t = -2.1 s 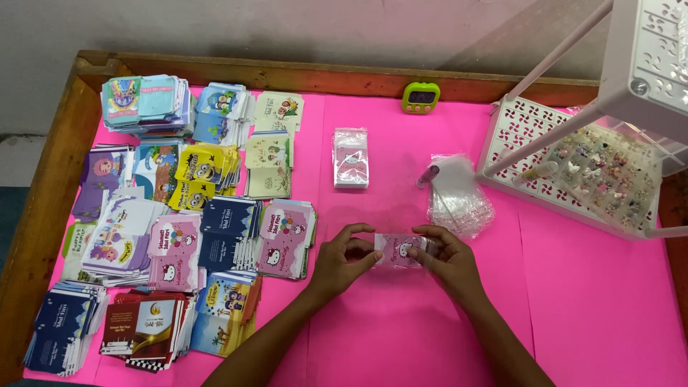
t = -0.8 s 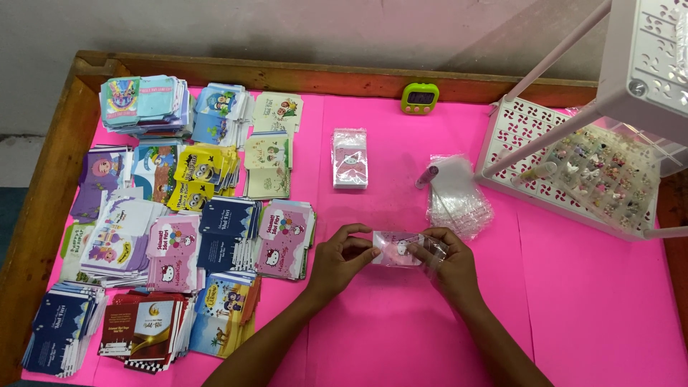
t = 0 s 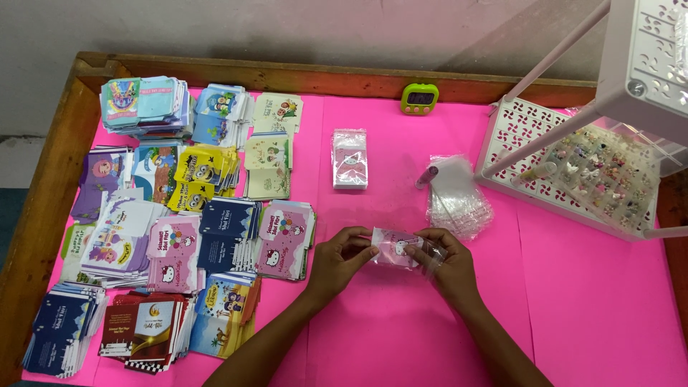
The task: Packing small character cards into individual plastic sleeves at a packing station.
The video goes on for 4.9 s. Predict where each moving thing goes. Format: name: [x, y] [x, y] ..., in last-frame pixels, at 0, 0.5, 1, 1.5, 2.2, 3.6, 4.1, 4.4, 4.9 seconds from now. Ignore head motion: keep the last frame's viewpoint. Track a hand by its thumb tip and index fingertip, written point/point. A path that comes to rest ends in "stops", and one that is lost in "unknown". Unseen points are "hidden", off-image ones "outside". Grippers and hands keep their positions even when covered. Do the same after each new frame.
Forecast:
Hello Kitty card in clear sleeve: [397, 248] [394, 244] [392, 234] [393, 225] [349, 160] stops
Hello Kitty card with white back: [283, 240] [283, 240] [283, 240] [283, 240] [283, 240] [284, 224] [301, 224] [365, 272] [366, 252]
left hand: [375, 250]/[371, 235] [367, 245]/[368, 238] [376, 251]/[374, 248] [371, 246]/[359, 243] [374, 259]/[370, 250] [307, 237]/[291, 223] [299, 230]/[296, 230] [365, 253]/[369, 250] [379, 276]/[376, 249]
right hand: [406, 251]/[415, 234] [438, 230]/[427, 221] [398, 254]/[399, 259] [400, 242]/[398, 240] [360, 182]/[368, 178] [393, 266]/[393, 265] [394, 268]/[393, 266] [442, 219]/[454, 216] [414, 191]/[426, 184]

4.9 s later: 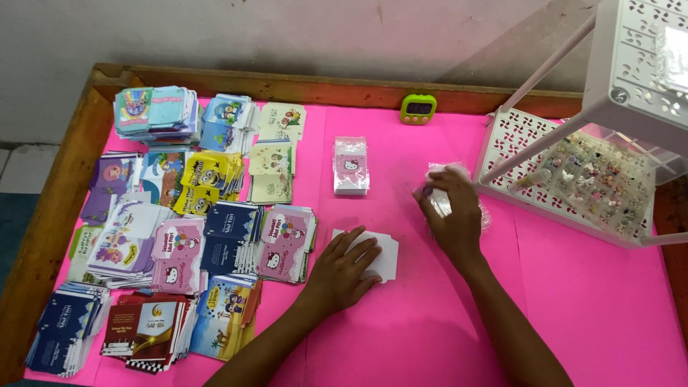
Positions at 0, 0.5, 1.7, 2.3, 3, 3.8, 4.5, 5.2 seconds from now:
small purple stick tool: [426, 191] [414, 274] [412, 269] [399, 255] [394, 297] [408, 279] [403, 257] [392, 300]
left hand: [381, 277]/[378, 250] [365, 266]/[381, 256] stops
right hand: [415, 193]/[427, 187] [404, 276]/[405, 258] [394, 265]/[402, 260] [383, 251]/[392, 248] [380, 293]/[383, 286] [391, 278]/[397, 272] [386, 253]/[394, 248] [380, 296]/[381, 286]

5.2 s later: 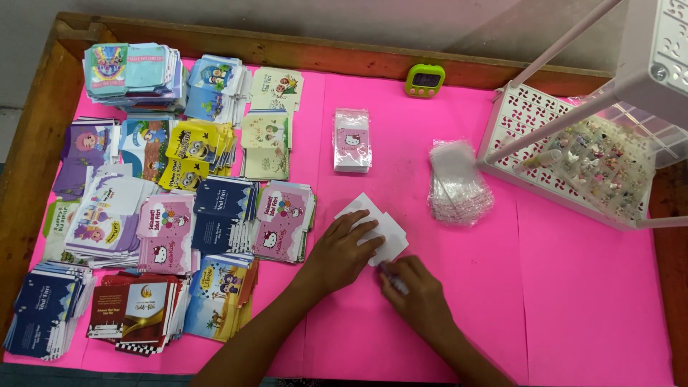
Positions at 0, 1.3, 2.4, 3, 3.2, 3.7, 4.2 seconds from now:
small purple stick tool: [394, 279] [402, 233] [400, 272] [395, 227] [400, 233] [412, 252] [418, 252]
right hand: [384, 276]/[385, 267] [389, 230]/[396, 226] [388, 267]/[393, 263] [381, 226]/[389, 221] [386, 231]/[394, 226] [400, 251]/[406, 246] [407, 249]/[413, 246]

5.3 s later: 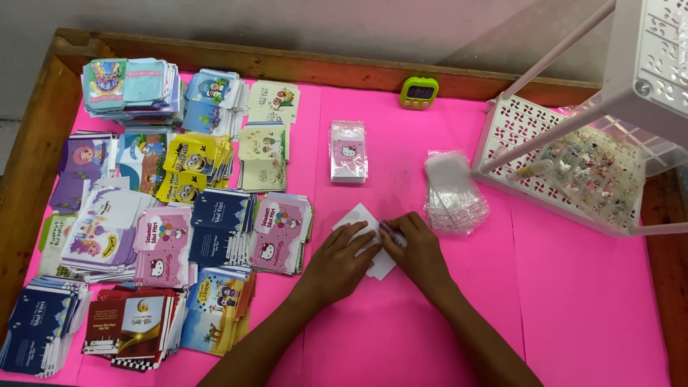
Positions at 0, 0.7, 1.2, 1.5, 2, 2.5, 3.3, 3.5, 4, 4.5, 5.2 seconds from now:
small purple stick tool: [393, 234] [390, 290] [397, 284] [401, 238] [396, 237] [408, 271] [400, 279] [401, 246] [400, 244] [409, 263] [390, 288]
right hand: [380, 232]/[387, 228] [377, 292]/[380, 282] [381, 282]/[386, 276] [388, 236]/[395, 230] [385, 235]/[391, 231] [398, 270]/[405, 261] [388, 277]/[391, 270] [387, 243]/[395, 238] [387, 243]/[394, 238] [398, 262]/[406, 256] [378, 291]/[384, 282]

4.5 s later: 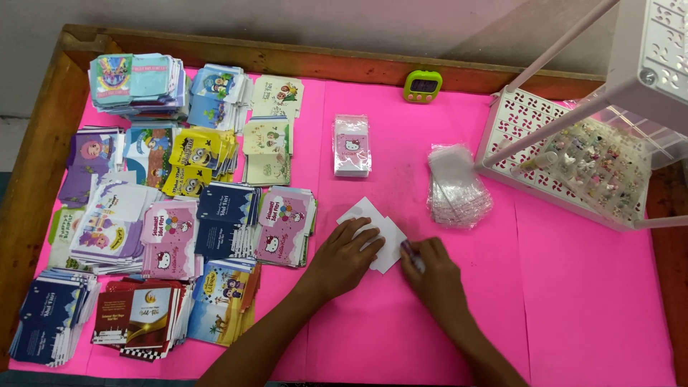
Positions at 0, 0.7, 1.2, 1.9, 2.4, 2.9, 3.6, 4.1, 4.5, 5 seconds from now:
Hello Kitty card with white back: [372, 233] [373, 233] [385, 239] [390, 239] [386, 232] stops
small purple stick tool: [413, 256] [395, 281] [478, 246] [507, 209] stops
left hand: [374, 254]/[381, 241] [371, 253]/[379, 244] [361, 260]/[394, 242] [389, 278]/[391, 246] [384, 258]/[388, 242] [386, 254]/[388, 241] [381, 261]/[387, 257] stops
right hand: [402, 255]/[410, 249] [382, 283]/[388, 274] [468, 238]/[466, 224] [507, 215]/[554, 207] [405, 259]/[408, 254] [402, 254]/[408, 252] [404, 255]/[408, 253] [404, 256]/[409, 251] [402, 255]/[409, 242] [403, 256]/[409, 244]

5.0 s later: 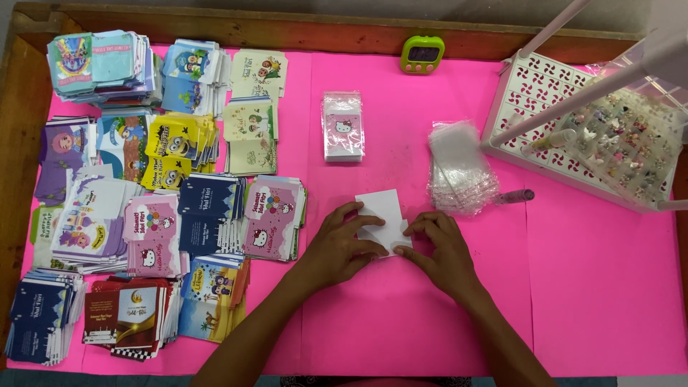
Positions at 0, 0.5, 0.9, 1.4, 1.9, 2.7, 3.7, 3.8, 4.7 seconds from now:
Hello Kitty card with white back: [382, 223] [381, 223] [382, 224] [382, 224] [381, 224] [383, 223] [382, 223] [383, 223] [374, 244]
left hand: [375, 255]/[381, 253] [372, 256]/[381, 253] [369, 259]/[381, 252] [365, 259]/[383, 252] [367, 260]/[382, 248] [367, 260]/[382, 251] [363, 260]/[380, 248] [363, 259]/[381, 245] [382, 248]/[380, 232]
right hand: [400, 249]/[407, 235] [399, 250]/[407, 235] [404, 249]/[413, 236] [389, 263]/[398, 277] [377, 263]/[388, 275] [413, 257]/[422, 270] [399, 259]/[408, 272] [409, 257]/[420, 271] [398, 247]/[400, 219]

